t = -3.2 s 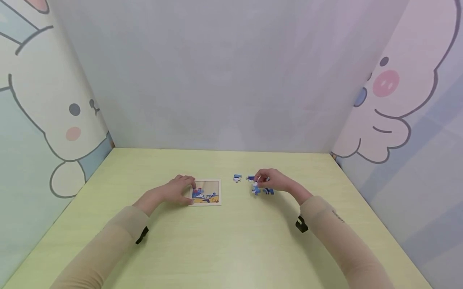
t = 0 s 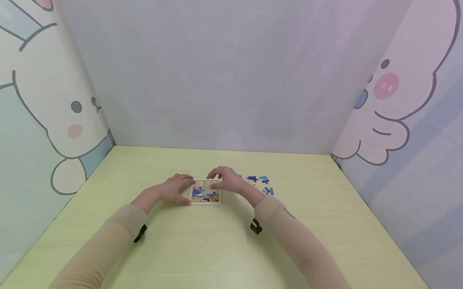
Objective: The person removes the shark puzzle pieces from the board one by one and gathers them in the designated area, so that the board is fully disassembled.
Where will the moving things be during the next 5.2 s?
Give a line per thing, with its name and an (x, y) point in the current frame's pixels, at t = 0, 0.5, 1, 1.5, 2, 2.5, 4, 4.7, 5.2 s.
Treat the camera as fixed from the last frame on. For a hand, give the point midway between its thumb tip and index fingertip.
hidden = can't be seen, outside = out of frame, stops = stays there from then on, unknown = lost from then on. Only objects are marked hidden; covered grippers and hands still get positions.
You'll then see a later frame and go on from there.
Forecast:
pink and blue puzzle piece: (198, 191) (198, 191) (198, 191) (197, 191) (198, 190) (197, 189) (227, 183) (238, 188) (238, 189)
right hand: (208, 184) (202, 190) (199, 193) (199, 193) (199, 192) (198, 189) (229, 182) (241, 188) (241, 189)

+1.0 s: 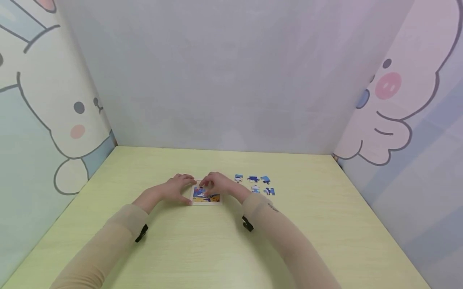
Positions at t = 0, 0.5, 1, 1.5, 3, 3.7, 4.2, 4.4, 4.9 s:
pink and blue puzzle piece: (198, 191) (199, 191) (199, 190) (198, 189) (228, 183) (239, 188) stops
right hand: (200, 193) (200, 193) (200, 192) (199, 189) (230, 182) (242, 188) stops

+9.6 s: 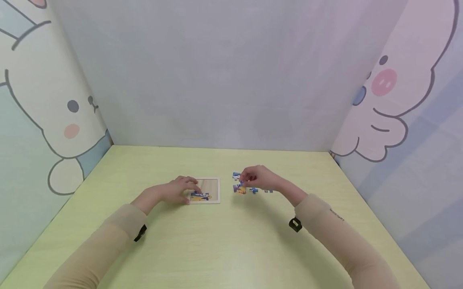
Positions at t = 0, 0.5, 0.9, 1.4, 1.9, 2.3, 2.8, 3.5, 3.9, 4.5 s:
orange and blue corner puzzle piece: (242, 189) (257, 193) (267, 200) (269, 202) stops
right hand: (242, 186) (259, 191) (268, 197) (272, 199) (271, 199) (266, 190) (249, 182) (225, 183) (212, 190) (205, 195)

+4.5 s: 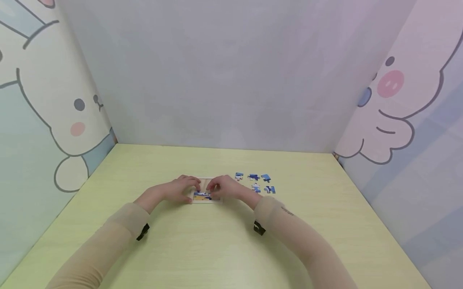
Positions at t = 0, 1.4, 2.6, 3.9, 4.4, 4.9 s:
navy, white and yellow puzzle piece: (207, 197) (207, 195) (219, 190) (256, 201) stops
right hand: (208, 196) (205, 195) (219, 188) (257, 201) stops

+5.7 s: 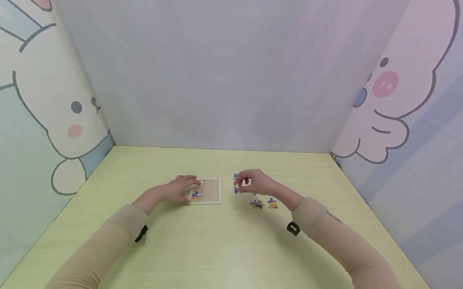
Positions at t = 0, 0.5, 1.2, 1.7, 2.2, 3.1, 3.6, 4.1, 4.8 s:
yellow and blue corner puzzle piece: (196, 197) (196, 197) (196, 197) (196, 197) (196, 197) (196, 196) (197, 196) (204, 194) (225, 196)
right hand: (236, 190) (220, 189) (204, 194) (199, 198) (199, 198) (196, 194) (197, 193) (205, 190) (225, 193)

